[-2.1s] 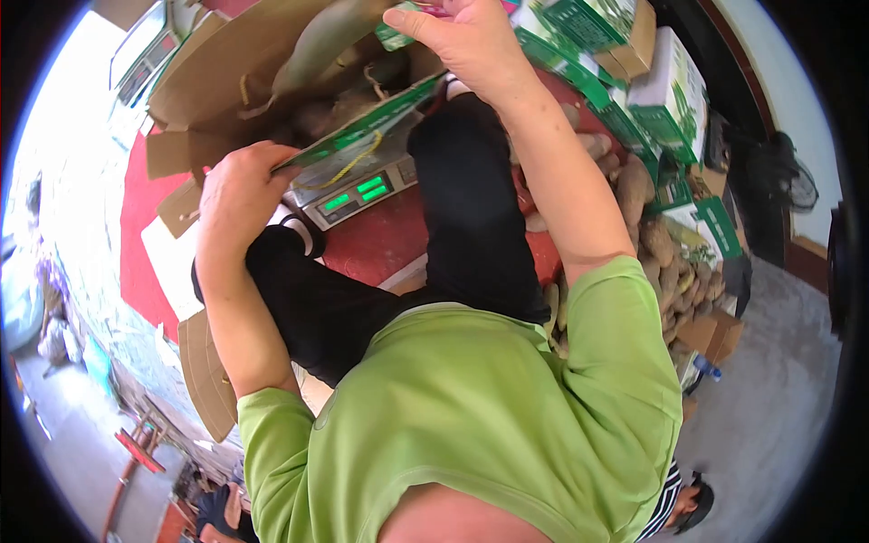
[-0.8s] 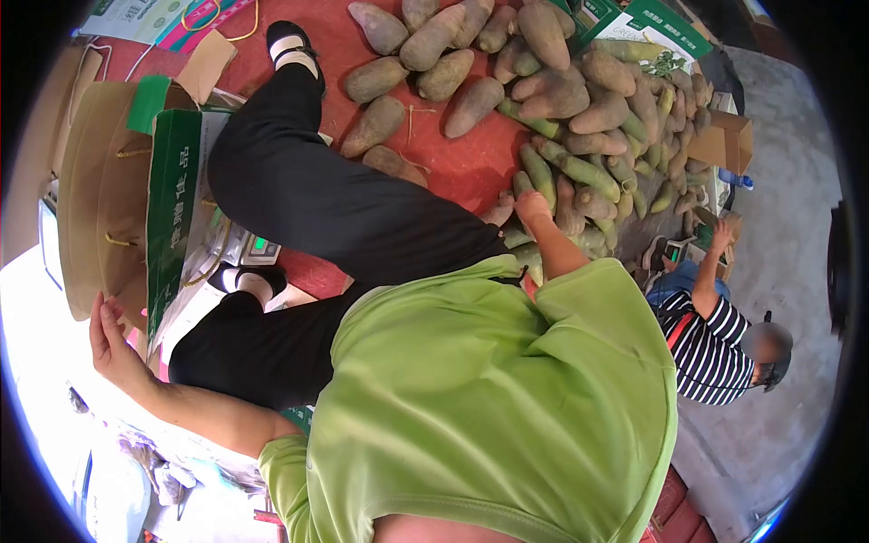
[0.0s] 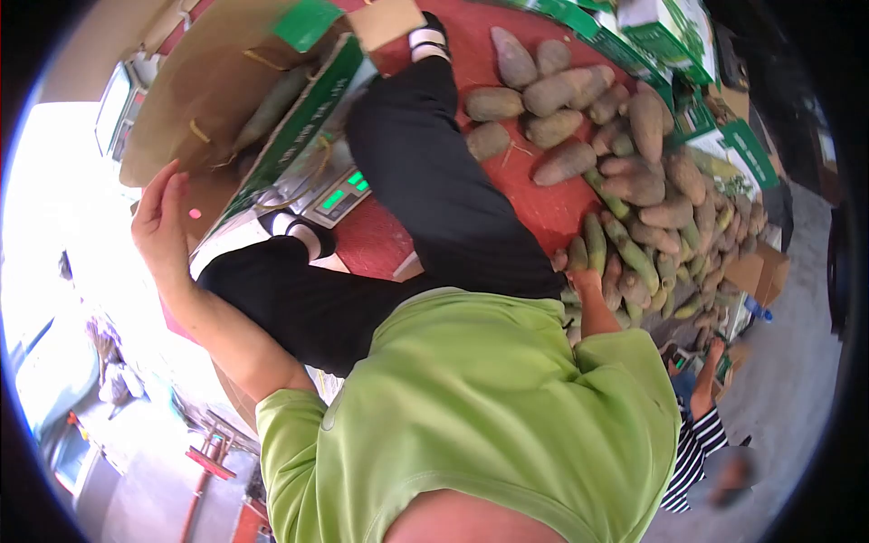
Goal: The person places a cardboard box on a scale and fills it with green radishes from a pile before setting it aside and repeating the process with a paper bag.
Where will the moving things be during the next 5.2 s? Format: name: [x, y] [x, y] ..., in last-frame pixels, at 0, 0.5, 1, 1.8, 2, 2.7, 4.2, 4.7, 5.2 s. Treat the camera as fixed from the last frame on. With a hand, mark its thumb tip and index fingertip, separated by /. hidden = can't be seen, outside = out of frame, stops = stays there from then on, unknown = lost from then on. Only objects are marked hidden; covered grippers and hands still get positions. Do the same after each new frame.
cardboard box with green flaps: [244, 122] [252, 111] [257, 121] [251, 116] [251, 131] [253, 114] [251, 106] [257, 124] [262, 127]
light green radish: [577, 254] [575, 202] outside [276, 128] stops
plump dirt-covered radish: [563, 162] [563, 162] [563, 162] [563, 162] [563, 162] [563, 162] [569, 160] [554, 176] [557, 182]
left hand: [174, 179]/[174, 164] [191, 195]/[191, 184] [180, 189]/[181, 181] [179, 179]/[181, 169] stops
right hand: [570, 276]/[581, 277] [584, 215]/[591, 206] outside [523, 116]/[525, 111] [541, 205]/[540, 200] [491, 143]/[484, 127] [542, 158]/[545, 165] [537, 198]/[546, 200] [563, 186]/[565, 195]

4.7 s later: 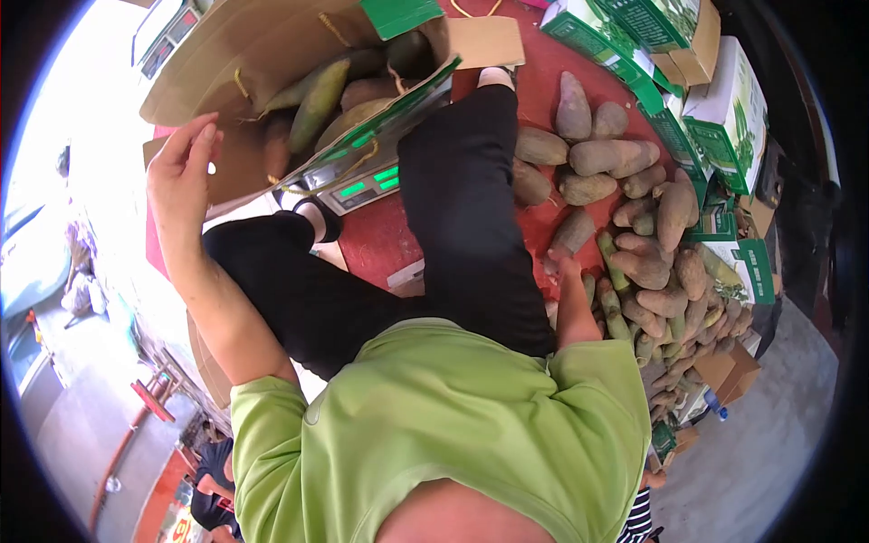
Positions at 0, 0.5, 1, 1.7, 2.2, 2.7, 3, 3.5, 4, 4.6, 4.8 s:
cardboard box with green flaps: [306, 95] [310, 101] [306, 106] [306, 90] [306, 90] [294, 95] [300, 98] [263, 120] [165, 238] [206, 272] [187, 281]
plump dirt-covered radish: [572, 233] [574, 244] [559, 251] [557, 267] hidden hidden hidden hidden hidden hidden hidden
left hand: [207, 129]/[213, 117] [208, 138]/[212, 125] [201, 146]/[205, 131] [154, 150]/[145, 130] [144, 183]/[155, 171] [180, 176]/[198, 166] [183, 172]/[202, 163] [166, 207]/[174, 202] [137, 309]/[142, 299] [174, 332]/[182, 330] [151, 348]/[149, 344]
right hand: [549, 249]/[555, 253] [578, 248]/[576, 256] [567, 254]/[563, 264] [578, 221]/[576, 217] [500, 50]/[494, 48] [450, 20]/[442, 24] [443, 15]/[435, 20] [340, 11]/[333, 17] [163, 173]/[171, 164] [191, 222]/[206, 215] [208, 185]/[222, 175]

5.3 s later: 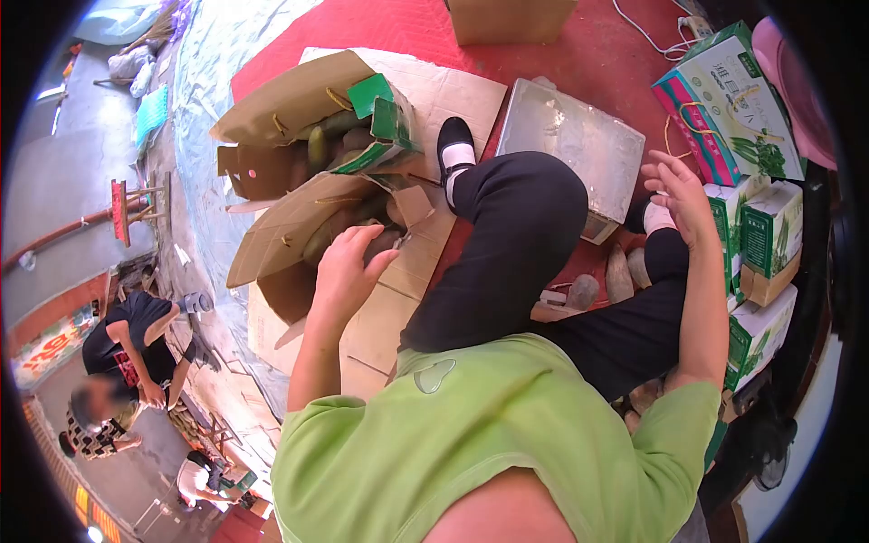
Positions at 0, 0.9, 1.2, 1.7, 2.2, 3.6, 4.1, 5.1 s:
open brown box of radishes: [319, 242] [319, 242] [319, 242] [324, 238] [317, 255] [367, 274] stops
left hand: [391, 257]/[376, 236] [381, 320]/[377, 309] [363, 287]/[353, 266] [298, 331]/[301, 323] [244, 309]/[249, 306] [325, 226]/[333, 218] [433, 177]/[439, 162] [641, 202]/[640, 195]
right hand: [660, 165]/[650, 156] [654, 167]/[646, 158] [651, 167]/[643, 156] [639, 166]/[632, 157] [641, 171]/[635, 161] [629, 166]/[625, 151] [682, 165]/[673, 146] [764, 296]/[762, 308]

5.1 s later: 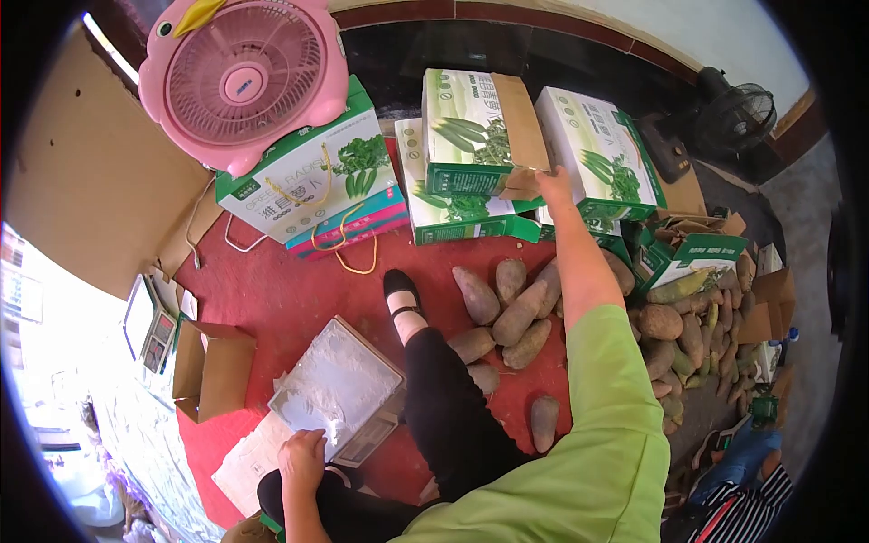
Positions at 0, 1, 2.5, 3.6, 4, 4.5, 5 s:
radish-print paper bag with yellow handles: [482, 136] [473, 177] [455, 252] [392, 280] [359, 336] [305, 379] [273, 403]
left hand: [323, 441]/[322, 435] [320, 460]/[317, 451] unknown
right hand: [535, 171]/[554, 167] [528, 185]/[526, 183] [583, 333]/[570, 307] [482, 379]/[467, 344] [363, 446]/[349, 416] [295, 432]/[288, 415] [316, 414]/[310, 412]

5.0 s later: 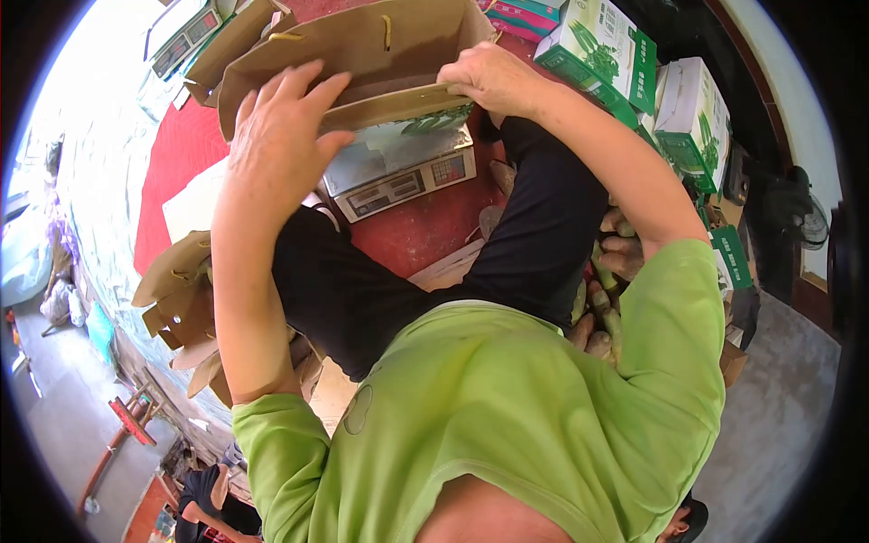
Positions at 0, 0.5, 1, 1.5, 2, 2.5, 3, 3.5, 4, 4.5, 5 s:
plump dirt-covered radish: [562, 269] [562, 269] [562, 269] [553, 273] [556, 264] [558, 242] [614, 62] [341, 81] [375, 98] [404, 114] hidden
radish-print paper bag with yellow handles: [360, 75] [389, 78] [396, 81] [399, 85] [395, 86] [389, 89] [386, 92] [394, 96] [403, 84] [407, 87] [416, 88]
left hand: [335, 130]/[342, 73] [332, 147]/[338, 123] [346, 152]/[355, 130] [353, 148]/[363, 114] [352, 151]/[358, 119] [345, 160]/[350, 143] [352, 161]/[365, 148] [352, 160]/[369, 151] [360, 165]/[371, 154] [359, 160]/[368, 142] [372, 159]/[372, 148]
right hand: [452, 83]/[444, 78] [521, 68]/[512, 59] [579, 208]/[580, 199] [562, 266]/[577, 256] [540, 268]/[562, 268] [542, 253]/[564, 243] [598, 91]/[627, 47] [371, 109]/[352, 61] [367, 156]/[349, 140] [574, 57]/[569, 41] [546, 269]/[547, 268]

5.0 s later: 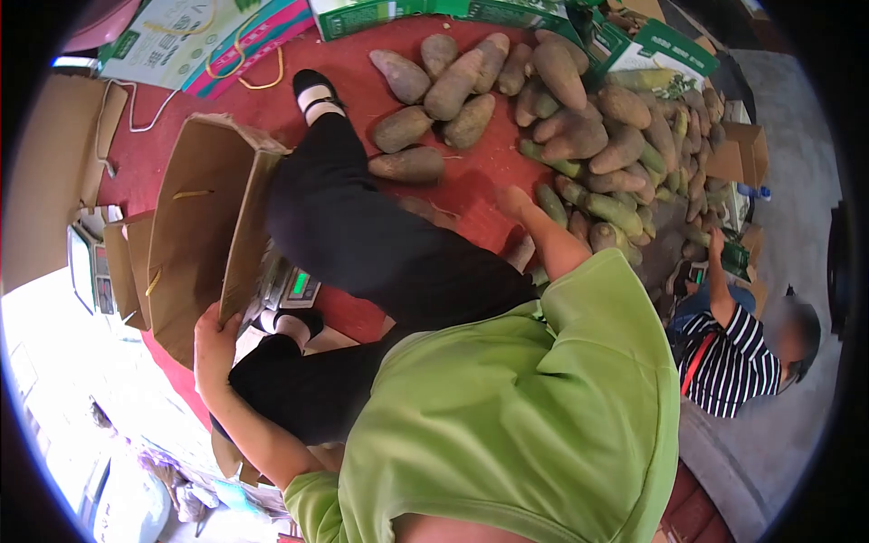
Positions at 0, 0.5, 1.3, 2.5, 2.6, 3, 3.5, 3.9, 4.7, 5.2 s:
radish-print paper bag with yellow handles: [215, 231] [213, 227] [211, 225] [212, 235] [216, 236] [211, 241] [202, 274] [209, 245] [208, 234] [202, 244]
stubby brown radish: [607, 240] [607, 240] [607, 240] [601, 232] [601, 227] [528, 105] [177, 199] [234, 207] stops
reddish-brown radish: hidden [576, 243] [576, 243] [576, 243] [576, 243] [576, 243] [576, 243] [576, 243] [477, 164] [479, 165]
right hand: [497, 208]/[500, 204] [464, 206]/[470, 181] [403, 195]/[420, 176] [595, 246]/[604, 217] [594, 235]/[606, 206] [529, 127]/[550, 75] [184, 228]/[139, 195] [278, 120]/[268, 98] [472, 145]/[478, 159] [466, 181]/[479, 176]

